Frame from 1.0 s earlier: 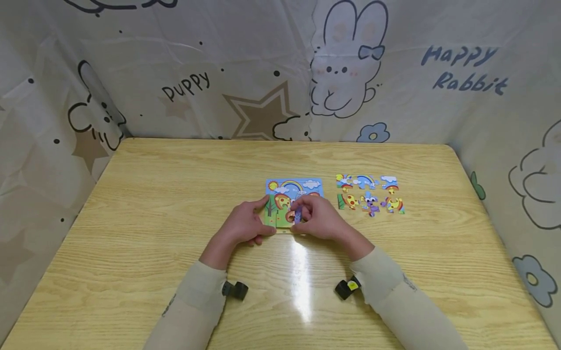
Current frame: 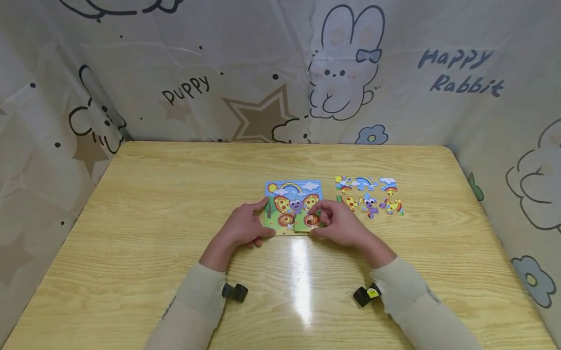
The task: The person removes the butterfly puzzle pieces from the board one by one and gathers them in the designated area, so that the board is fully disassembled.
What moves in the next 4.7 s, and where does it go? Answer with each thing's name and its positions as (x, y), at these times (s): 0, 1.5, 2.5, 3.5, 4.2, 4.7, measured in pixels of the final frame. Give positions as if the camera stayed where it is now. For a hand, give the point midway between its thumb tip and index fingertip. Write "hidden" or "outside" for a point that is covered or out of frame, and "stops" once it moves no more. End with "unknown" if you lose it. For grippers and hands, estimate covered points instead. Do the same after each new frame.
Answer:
green corner puzzle piece: (304, 223) (331, 225) (346, 228) (348, 228) (344, 225) hidden
right hand: (308, 224) (335, 227) (349, 229) (350, 230) (335, 222) (322, 219)

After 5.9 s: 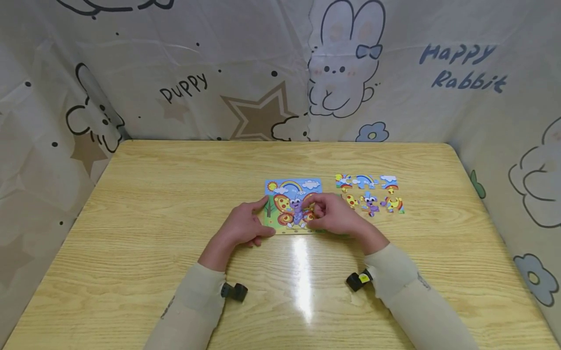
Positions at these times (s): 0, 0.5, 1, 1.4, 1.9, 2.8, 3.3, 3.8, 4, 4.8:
purple butterfly tail puzzle piece: (297, 219) (297, 219) (297, 219) (297, 219) (297, 219) (295, 220) (296, 222) (303, 221) (305, 222) (322, 223)
right hand: (303, 216) (302, 218) (302, 219) (303, 218) (303, 219) (300, 224) (300, 223) (307, 223) (310, 222) (327, 223)

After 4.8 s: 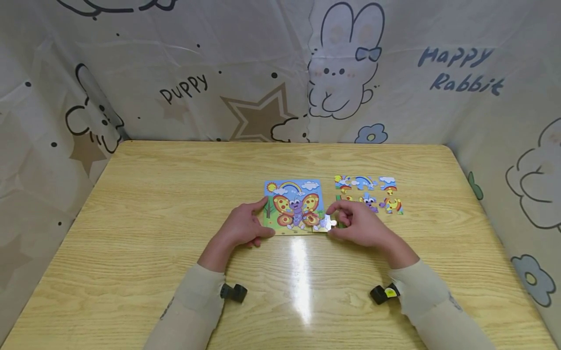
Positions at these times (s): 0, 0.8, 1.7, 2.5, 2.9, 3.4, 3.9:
purple butterfly tail puzzle piece: (322, 224) (339, 224) (356, 226) (369, 227) (373, 229) stops
right hand: (326, 224) (344, 223) (359, 225) (371, 227) stops

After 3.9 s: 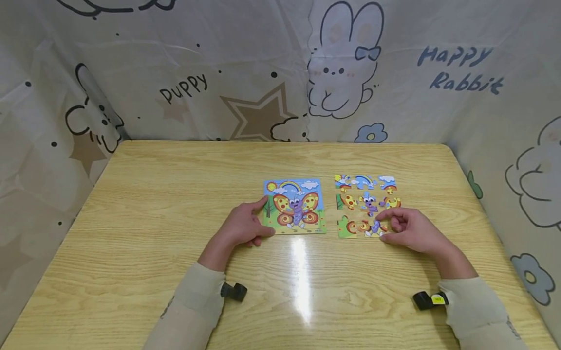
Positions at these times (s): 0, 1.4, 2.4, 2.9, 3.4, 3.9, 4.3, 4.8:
right hand: (375, 228) (343, 221) (320, 218) (314, 217) (313, 215) (312, 217) (311, 218) (316, 219)

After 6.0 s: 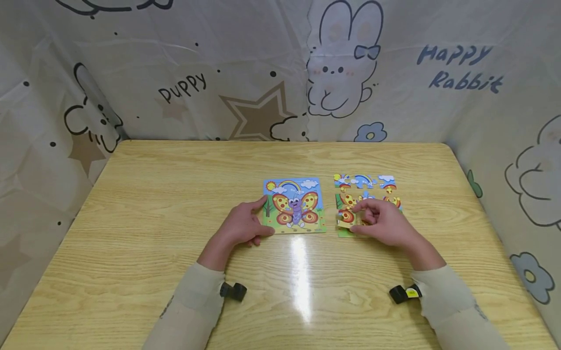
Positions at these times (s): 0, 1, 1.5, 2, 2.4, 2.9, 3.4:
orange wing corner puzzle piece: (347, 220) (374, 224) (388, 224) (397, 226) stops
right hand: (349, 220) (377, 225) (388, 225) (398, 226) stops

